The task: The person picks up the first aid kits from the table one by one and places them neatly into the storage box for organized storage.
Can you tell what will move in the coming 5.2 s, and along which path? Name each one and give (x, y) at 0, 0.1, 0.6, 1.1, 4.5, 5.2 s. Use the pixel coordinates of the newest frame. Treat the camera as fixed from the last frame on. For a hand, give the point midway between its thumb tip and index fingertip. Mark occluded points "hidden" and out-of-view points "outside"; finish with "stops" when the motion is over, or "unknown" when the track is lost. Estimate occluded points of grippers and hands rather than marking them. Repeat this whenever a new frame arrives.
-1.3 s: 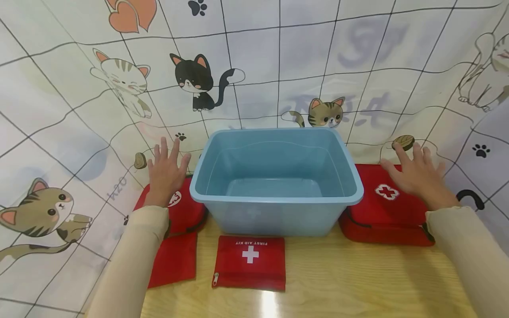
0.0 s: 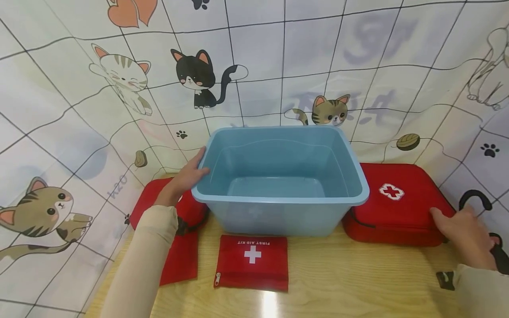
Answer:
large red first aid bag with black trim: (394, 202) (394, 202) (395, 202) (395, 203) hidden (332, 146)
right hand: (455, 215) (453, 222) (452, 225) (450, 217) unknown

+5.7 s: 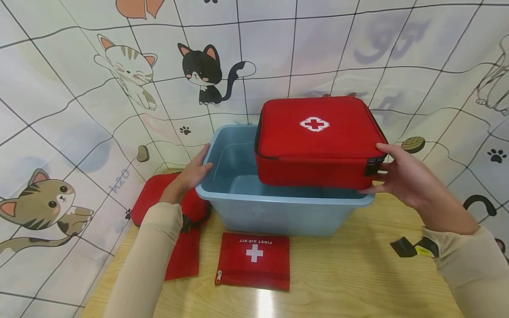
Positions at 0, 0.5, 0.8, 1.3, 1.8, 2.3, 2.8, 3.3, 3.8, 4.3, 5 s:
large red first aid bag with black trim: (318, 141) (305, 148) (302, 151) (289, 182) stops
red hard first aid case with round logo: (163, 195) (163, 195) (163, 195) (163, 195) (163, 195) (163, 195) (163, 195) (163, 195) (179, 200) (178, 201) (179, 193)
left hand: (213, 152) (213, 152) (213, 152) (216, 152) (216, 153) (212, 151) (166, 178) (150, 211) (147, 214) (147, 214) (140, 200)
right hand: (373, 143) (357, 147) (352, 151) (375, 152) (369, 149) (360, 156) stops

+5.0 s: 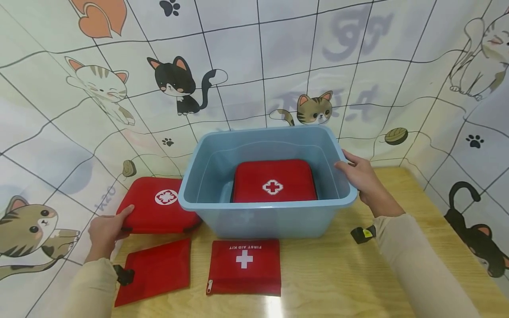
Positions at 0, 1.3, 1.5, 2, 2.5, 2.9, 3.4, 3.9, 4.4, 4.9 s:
red hard first aid case with round logo: (161, 204) (130, 176) (127, 172) (125, 162) (144, 152) (180, 146) (209, 144) (237, 147) (254, 155) (257, 179)
left hand: (126, 213) (78, 188) (74, 185) (72, 180) (95, 168) (135, 159) (163, 155) (189, 152) (208, 156) (210, 155)

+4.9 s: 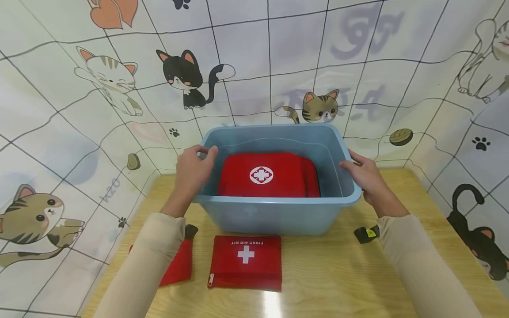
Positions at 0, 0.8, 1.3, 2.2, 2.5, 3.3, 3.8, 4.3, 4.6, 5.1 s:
plain red flat pouch: (178, 267) (178, 267) (178, 267) (178, 267) (162, 259) (162, 254) (164, 230) (155, 202) (147, 184) (150, 161)
left hand: (215, 151) (171, 168) (168, 202) (151, 231) (152, 240) (152, 243) (148, 224) (137, 200) (127, 185) (128, 163)

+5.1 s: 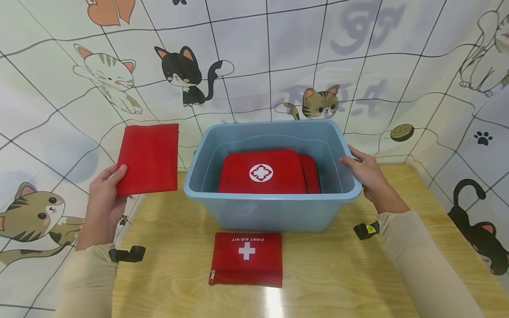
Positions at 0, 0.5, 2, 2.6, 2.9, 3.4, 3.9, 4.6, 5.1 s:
plain red flat pouch: (149, 159) (173, 152) (230, 169) stops
left hand: (128, 161) (153, 150) (205, 150) (177, 159) (174, 177) (198, 207) (213, 228) (227, 238) (228, 242)

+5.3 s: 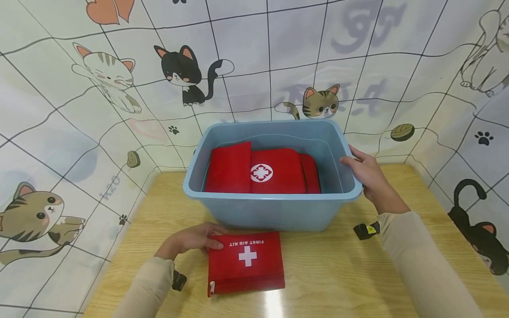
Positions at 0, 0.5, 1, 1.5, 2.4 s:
red zip pouch printed FIRST AID KIT: (247, 262) (248, 263) (256, 260) (255, 210) (253, 145)
left hand: (229, 244) (235, 243) (238, 237) (225, 192) (233, 140)

